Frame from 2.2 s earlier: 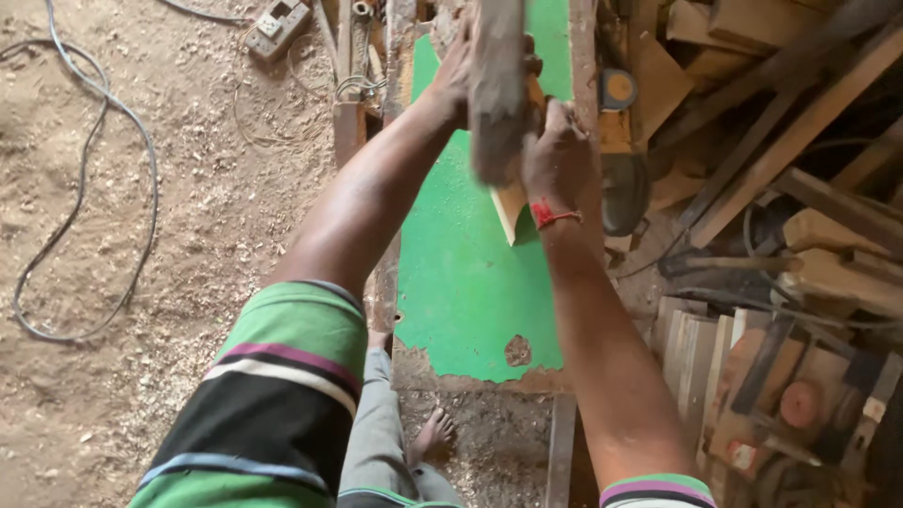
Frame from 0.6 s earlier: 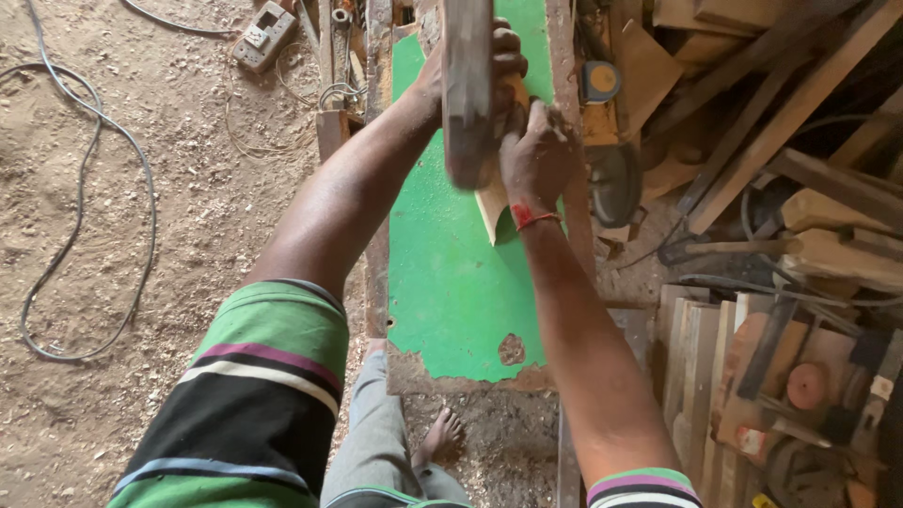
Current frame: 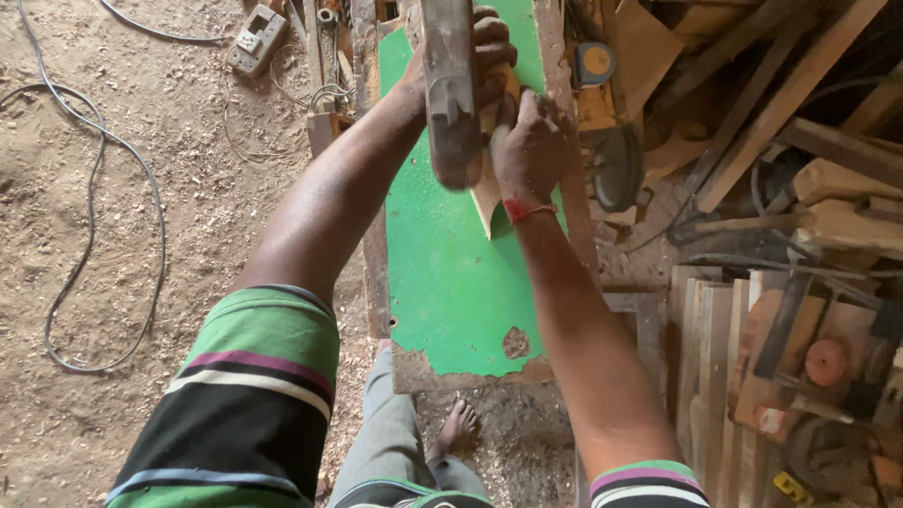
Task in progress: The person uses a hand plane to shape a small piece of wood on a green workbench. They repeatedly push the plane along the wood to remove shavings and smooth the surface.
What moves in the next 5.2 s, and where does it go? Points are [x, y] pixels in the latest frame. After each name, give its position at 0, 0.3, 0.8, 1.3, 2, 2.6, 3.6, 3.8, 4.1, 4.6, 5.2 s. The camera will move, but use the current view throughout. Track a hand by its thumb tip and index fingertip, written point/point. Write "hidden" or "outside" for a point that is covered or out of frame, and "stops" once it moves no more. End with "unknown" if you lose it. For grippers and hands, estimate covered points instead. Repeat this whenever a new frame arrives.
flat curved wooden piece with pointed tip: [490, 130] [487, 129] [483, 142] [483, 154] [480, 162] [477, 170] stops
left hand: [507, 83]/[516, 58] [505, 83]/[514, 58] [504, 93]/[513, 68] [507, 109]/[515, 87] [504, 122]/[512, 103] [503, 131]/[511, 113] [504, 142]/[511, 127] stops
right hand: [512, 99]/[522, 101] [510, 107]/[522, 99] [514, 127]/[524, 106] [509, 139]/[521, 124] [512, 149]/[525, 127] [510, 159]/[520, 143] [505, 168]/[520, 151] [503, 172]/[518, 153] [500, 171]/[511, 158] [500, 171]/[516, 155] [500, 169]/[515, 151]

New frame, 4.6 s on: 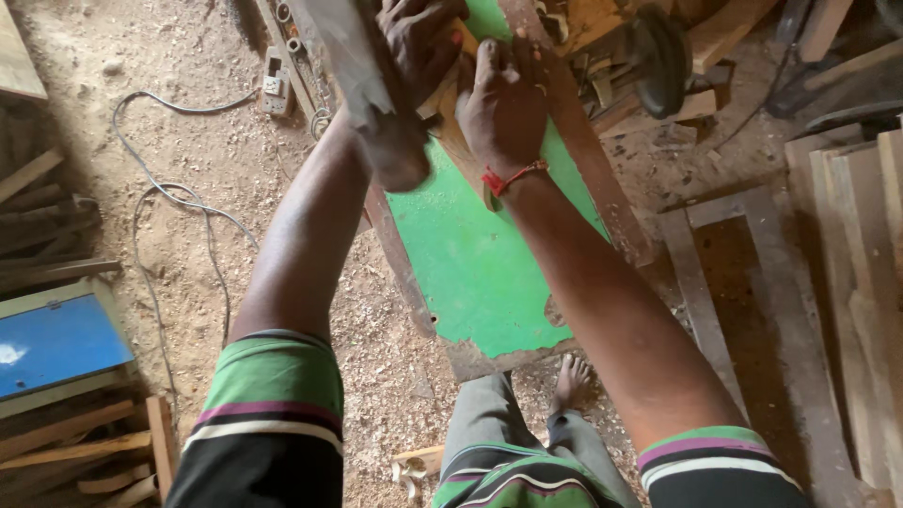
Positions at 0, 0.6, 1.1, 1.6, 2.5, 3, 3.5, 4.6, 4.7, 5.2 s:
flat curved wooden piece with pointed tip: [447, 103] [441, 97] [442, 97] [438, 93] [446, 73] [454, 85] [483, 85] [437, 23] [430, 31] [443, 38]
left hand: [458, 41]/[460, 15] [452, 35]/[454, 7] [452, 33]/[455, 10] [441, 24]/outside outside outside unknown
right hand: [478, 78]/[489, 44] [475, 74]/[483, 39] [475, 71]/[484, 40] [469, 67]/[481, 32] [463, 38]/[484, 41] [431, 19]/outside [453, 41]/[443, 24] [429, 21]/outside [418, 29]/outside [392, 53]/outside

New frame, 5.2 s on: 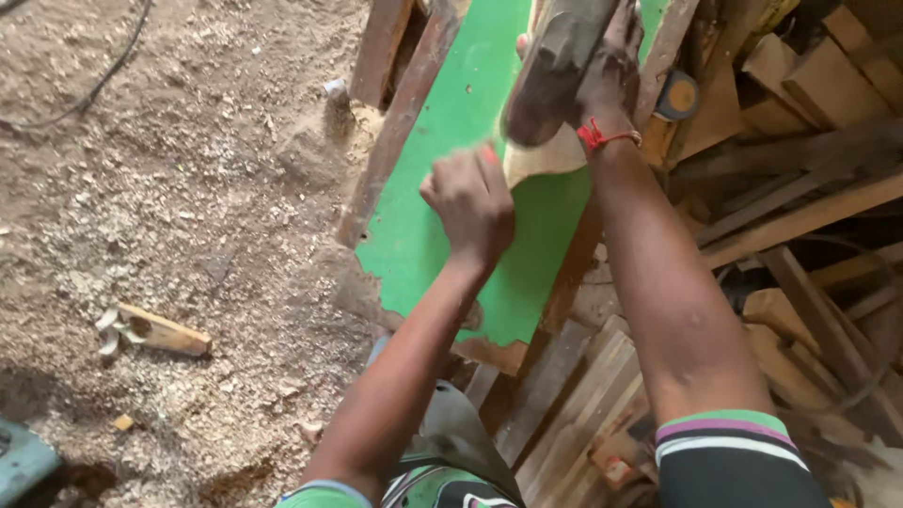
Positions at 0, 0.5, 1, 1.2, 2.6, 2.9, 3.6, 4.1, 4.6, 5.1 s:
flat curved wooden piece with pointed tip: [567, 92] [584, 72] [596, 60] [593, 59] [591, 48] [601, 35] [607, 23] stops
left hand: [496, 153]/[494, 140] [501, 123]/[494, 93] [513, 120]/[502, 105] [514, 109]/[510, 103] [517, 110]/[501, 94] [518, 105]/[501, 86] [512, 113]/[490, 95] [513, 105]/[489, 91] [513, 108]/[485, 89] [506, 101]/[479, 86]
right hand: [520, 50]/[591, 3] [548, 52]/[586, 5] [562, 17]/outside [565, 12]/outside [555, 46]/outside outside outside [569, 4]/outside outside outside

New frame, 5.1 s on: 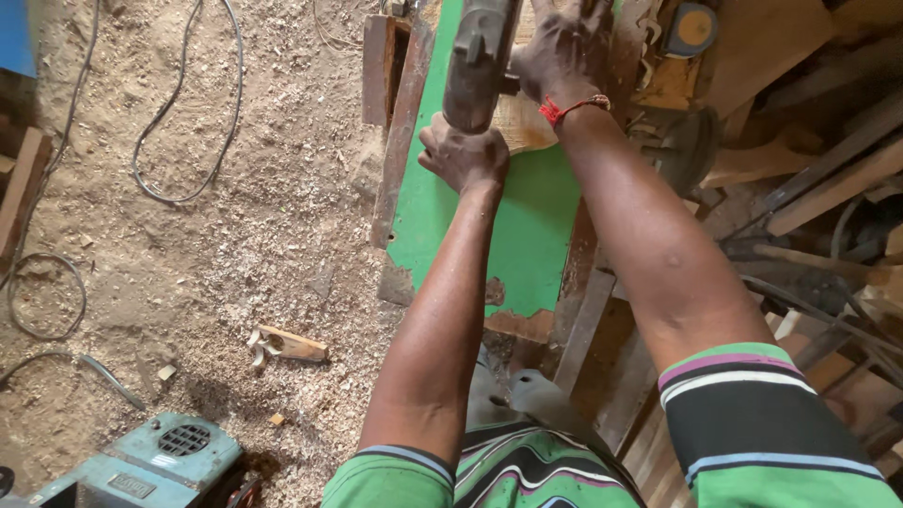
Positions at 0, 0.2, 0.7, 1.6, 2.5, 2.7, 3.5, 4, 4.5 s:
flat curved wooden piece with pointed tip: [536, 59] [534, 61] [552, 56] [554, 52] [554, 41] [548, 41] [557, 41] stops
left hand: [475, 128]/[457, 122] [475, 124]/[465, 123] [495, 122]/[485, 116] [516, 143]/[495, 145] [506, 145]/[496, 146] [501, 143]/[496, 144] [504, 143]/[497, 143] [510, 147]/[499, 145] [516, 144]/[497, 145]
right hand: [512, 36]/outside [513, 40]/[535, 15] [515, 41]/[555, 8] [559, 41]/outside [534, 38]/outside [507, 23]/outside [555, 38]/outside [542, 39]/outside [533, 10]/outside

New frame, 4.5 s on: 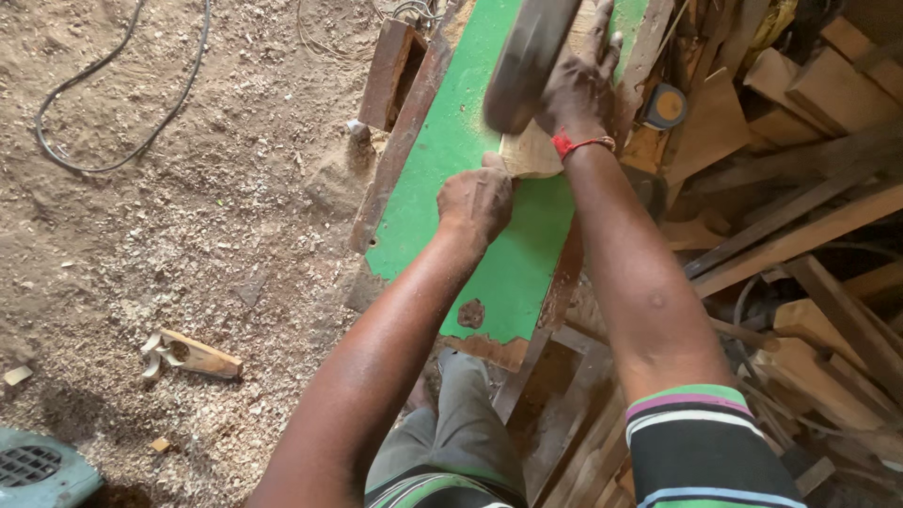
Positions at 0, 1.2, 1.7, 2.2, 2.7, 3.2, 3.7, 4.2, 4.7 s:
right hand: [535, 62]/[573, 27] [551, 72]/[560, 40] [545, 66]/[554, 24] [499, 68]/[555, 0] [497, 75]/[555, 1] [487, 88]/[563, 7] [495, 78]/[560, 19] [507, 76]/[564, 15] [541, 91]/[574, 59]

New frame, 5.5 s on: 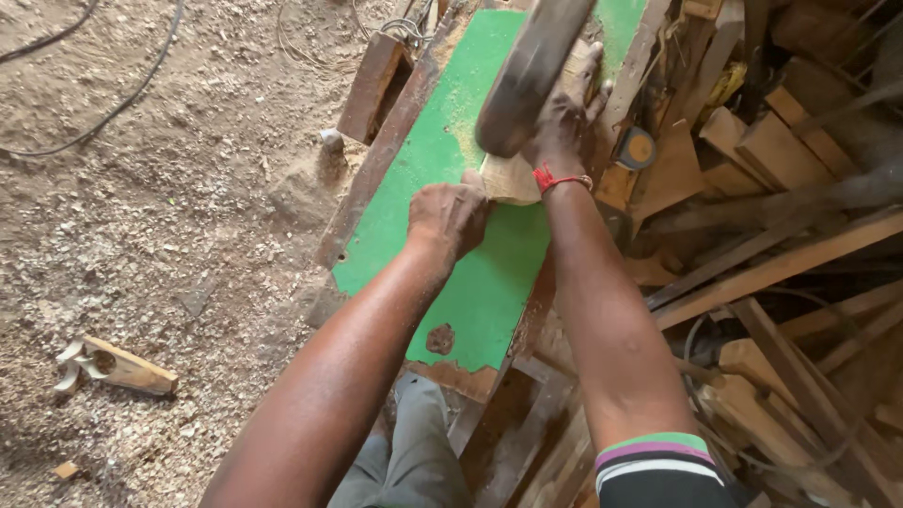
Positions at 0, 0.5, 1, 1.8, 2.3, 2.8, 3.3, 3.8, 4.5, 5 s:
right hand: [530, 119]/[557, 101] [510, 112]/[556, 90] [504, 106]/[562, 56] [500, 103]/[570, 55] [498, 108]/[574, 46] [485, 111]/[571, 52] [487, 104]/[570, 53] [483, 110]/[570, 67] [490, 109]/[576, 60] [489, 117]/[572, 68]

